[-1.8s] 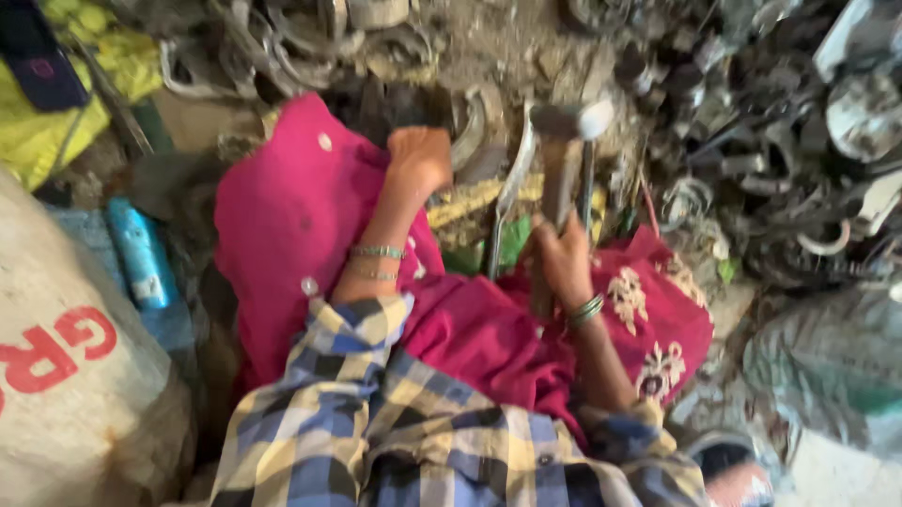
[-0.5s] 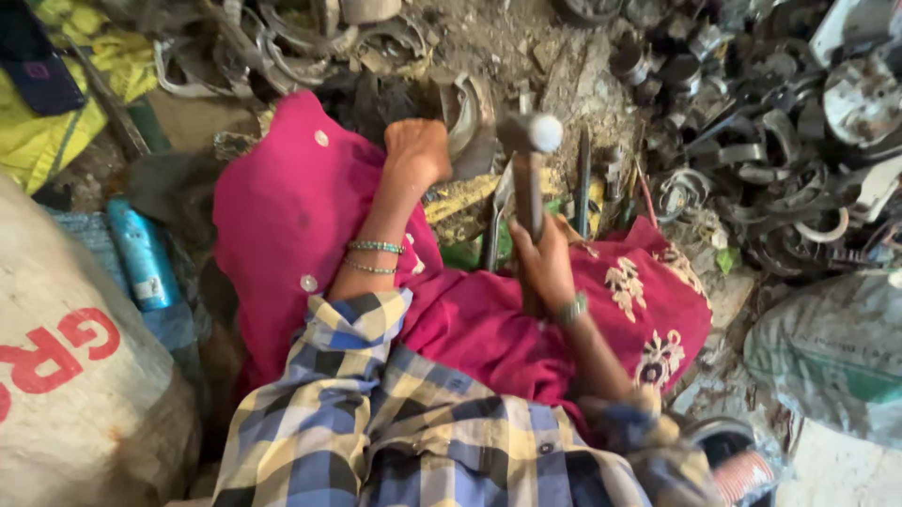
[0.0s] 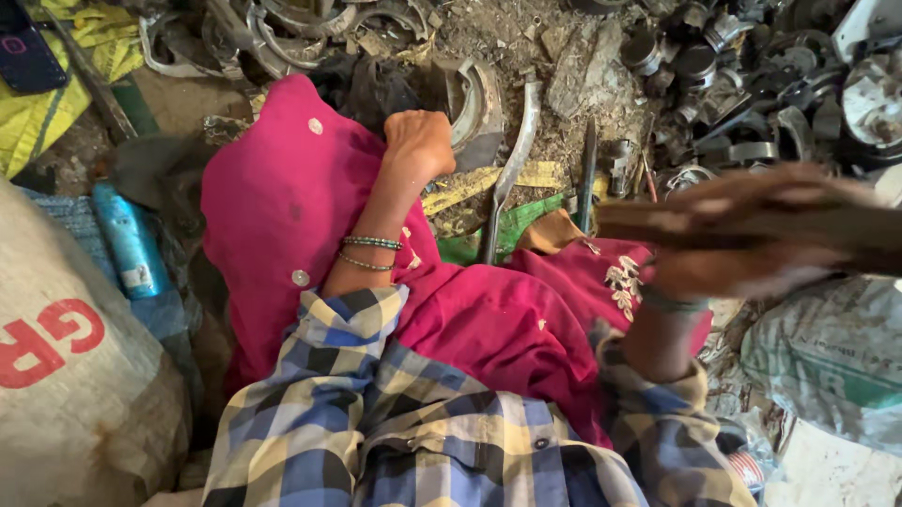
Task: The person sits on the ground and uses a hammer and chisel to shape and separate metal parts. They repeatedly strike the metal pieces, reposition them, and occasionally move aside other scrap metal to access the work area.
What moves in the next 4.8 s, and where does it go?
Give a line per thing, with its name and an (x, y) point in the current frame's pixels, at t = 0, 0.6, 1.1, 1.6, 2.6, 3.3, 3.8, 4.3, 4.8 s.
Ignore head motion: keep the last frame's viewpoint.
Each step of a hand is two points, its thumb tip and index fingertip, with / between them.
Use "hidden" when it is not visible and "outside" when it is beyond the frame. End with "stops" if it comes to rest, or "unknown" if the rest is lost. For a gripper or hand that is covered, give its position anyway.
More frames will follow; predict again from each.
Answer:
wooden-handled steel hammer: (825, 232) (820, 221) (622, 188) (526, 199) (799, 204) (792, 178) (574, 167) (617, 158) (852, 174)
curved metal brake shoe: (474, 103) (474, 97) (482, 95) (477, 96) (480, 96) (480, 106) (481, 116) stops
left hand: (442, 161)/(436, 146) (442, 150)/(441, 143) (452, 152)/(447, 142) (455, 150)/(446, 141) (453, 147)/(451, 140) (440, 151)/(441, 148) stops
right hand: (754, 213)/(752, 173) (715, 241)/(694, 197) (599, 229)/(591, 227) (527, 229)/(529, 223) (704, 246)/(690, 220) (712, 223)/(687, 197) (563, 202)/(560, 201) (585, 176)/(582, 167) (792, 204)/(757, 162)

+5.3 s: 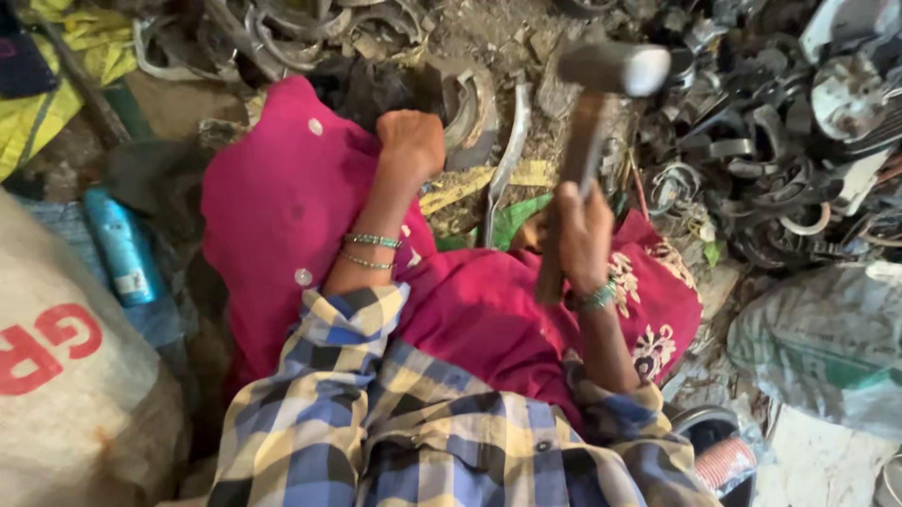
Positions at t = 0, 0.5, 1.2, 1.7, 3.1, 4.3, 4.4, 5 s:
wooden-handled steel hammer: (584, 155) (530, 145) (622, 146) (798, 156) (527, 201) (820, 219) (716, 174) (820, 202)
curved metal brake shoe: (471, 108) (470, 109) (474, 106) (473, 91) (473, 87) stops
left hand: (430, 139)/(430, 142) (426, 156)/(428, 147) (432, 159)/(433, 148) (445, 142)/(443, 134) (447, 153)/(437, 134) (445, 142)/(445, 133) stops
right hand: (571, 187)/(562, 192) (538, 168)/(530, 177) (593, 156)/(571, 151) (736, 180)/(712, 154) (521, 224)/(516, 236) (769, 236)/(762, 194) (614, 181)/(610, 169) (776, 231)/(776, 178)

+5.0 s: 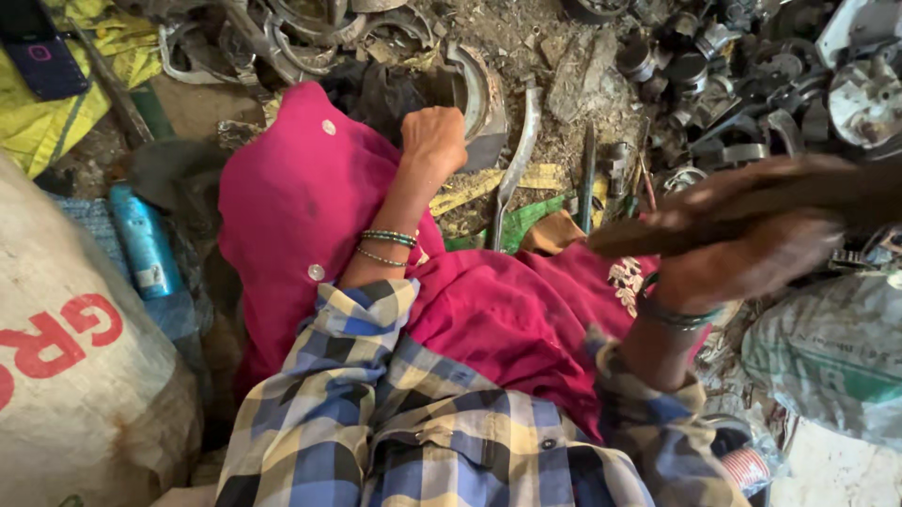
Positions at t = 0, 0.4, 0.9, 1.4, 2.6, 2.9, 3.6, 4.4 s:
wooden-handled steel hammer: (817, 200) (557, 185) (663, 171) (793, 196) (546, 203) (533, 222) (536, 230) (536, 218)
curved metal brake shoe: (479, 87) (467, 83) (475, 87) (480, 85) (477, 86) (471, 89) (456, 101) (455, 101)
left hand: (452, 146)/(450, 137) (445, 136)/(444, 131) (448, 140)/(449, 136) (455, 140)/(457, 136) (454, 135)/(455, 136) (457, 162)/(442, 142) (476, 73)/(437, 19) (454, 75)/(407, 78)
right hand: (774, 229)/(774, 176) (543, 202)/(543, 206) (612, 181)/(607, 161) (768, 239)/(738, 184) (541, 214)/(538, 224) (537, 222)/(523, 239) (544, 220)/(524, 238) (545, 205)/(525, 222)

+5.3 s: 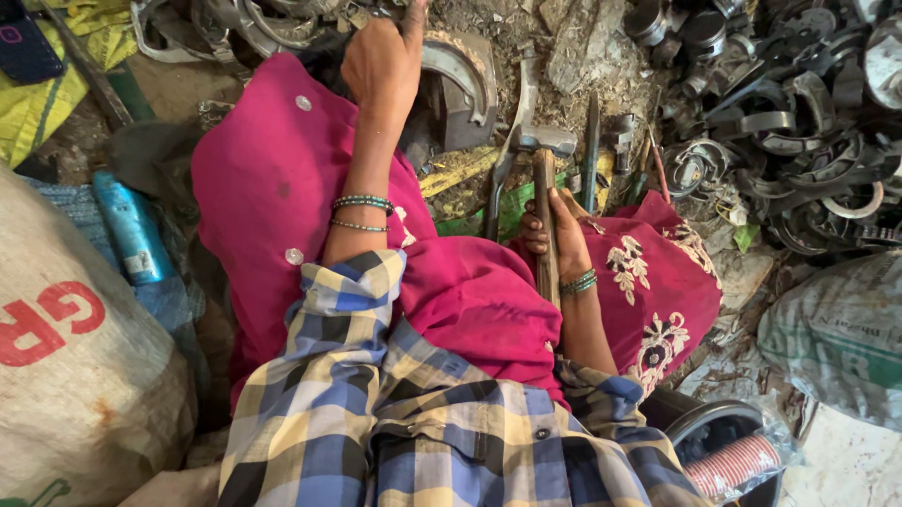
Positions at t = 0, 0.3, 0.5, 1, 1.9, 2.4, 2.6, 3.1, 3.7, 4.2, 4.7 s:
wooden-handled steel hammer: (544, 201) (545, 193) (544, 184) (550, 153) (632, 152) (560, 161) (729, 130) (585, 151) (559, 150) (852, 162) (788, 158)
curved metal brake shoe: (457, 59) (453, 52) (458, 51) (467, 60) (473, 63) (467, 61) (474, 66) stops
left hand: outside/(399, 46) outside/(397, 40) outside/(402, 40) (438, 1)/(418, 53) outside/(425, 48) outside/(418, 43) outside/(425, 47) stops
right hand: (555, 188)/(532, 207) (544, 188)/(534, 208) (534, 199)/(529, 209) (533, 182)/(545, 164) (619, 186)/(615, 185) (553, 178)/(554, 173) (703, 165)/(677, 153) (577, 170)/(570, 176) (555, 161)/(558, 170) (797, 181)/(764, 153) (729, 196)/(702, 173)

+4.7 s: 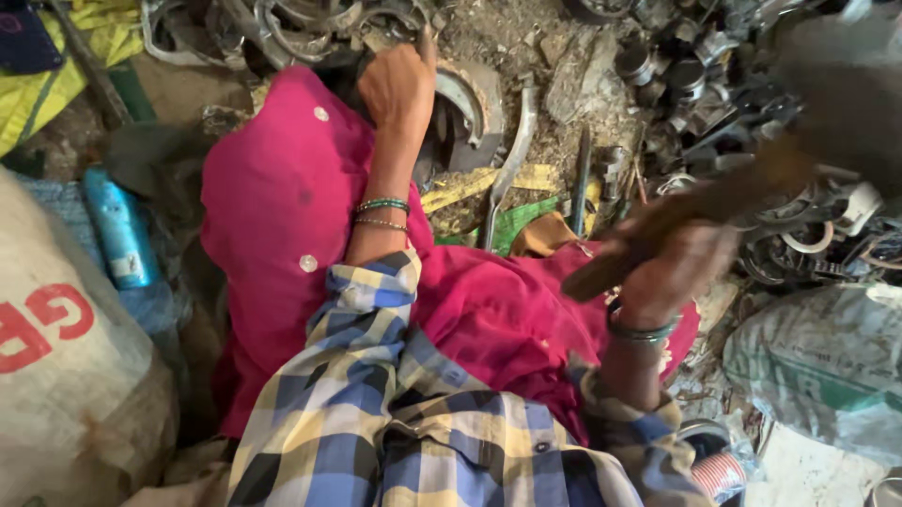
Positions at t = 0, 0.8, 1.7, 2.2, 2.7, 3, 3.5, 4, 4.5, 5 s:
wooden-handled steel hammer: (740, 194) (546, 217) (534, 217) (566, 192) (524, 155) (704, 158) (564, 167) (560, 147) (773, 167) (573, 177)
curved metal brake shoe: (459, 85) (463, 73) (455, 93) (470, 98) (465, 105) (471, 104) stops
left hand: (433, 22)/(412, 63) (439, 12)/(411, 60) (438, 154)/(421, 137) (428, 136)/(431, 134) (435, 133)/(437, 137) (431, 138)/(433, 142) (433, 129)/(431, 135) (428, 129)/(429, 135) (434, 134)/(435, 140) (447, 125)/(441, 131)
right hand: (690, 225)/(667, 203) (549, 208)/(532, 223) (530, 201)/(520, 217) (556, 205)/(549, 207) (525, 170)/(531, 172) (673, 181)/(656, 160) (554, 187)/(554, 189) (538, 170)/(544, 171) (731, 179)/(714, 150) (568, 202)/(559, 201)

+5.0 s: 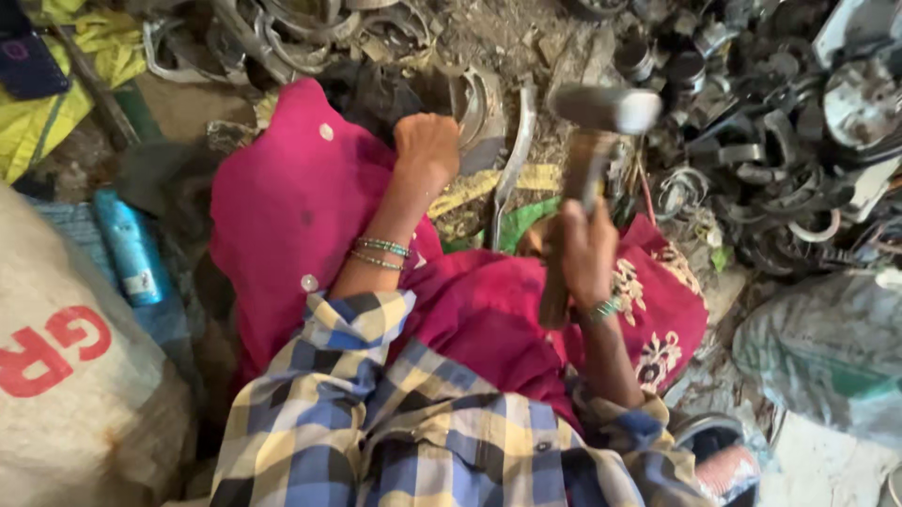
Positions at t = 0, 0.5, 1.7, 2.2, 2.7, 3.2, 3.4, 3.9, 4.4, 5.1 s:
wooden-handled steel hammer: (582, 180) (527, 172) (812, 179) (587, 190) (522, 188) (713, 182) (772, 197) (658, 183) (535, 184) (525, 176)
curved metal brake shoe: (476, 108) (468, 106) (480, 104) (479, 100) (472, 97) (475, 98) (471, 89) (473, 89) (467, 73) (467, 86)
left hand: (452, 132)/(447, 139) (441, 141)/(444, 145) (447, 133)/(448, 137) (449, 135)/(451, 137) (445, 143)/(449, 142) (456, 168)/(437, 146) (463, 163)/(441, 146) (465, 167)/(446, 149) (456, 135)/(444, 132) (481, 163)/(449, 147)
right hand: (577, 205)/(569, 205) (536, 193)/(536, 188) (777, 209)/(778, 153) (583, 211)/(572, 216) (533, 207)/(537, 202) (683, 209)/(660, 189) (673, 212)/(670, 187) (646, 217)/(625, 212) (529, 201)/(532, 206) (538, 189)/(540, 192)

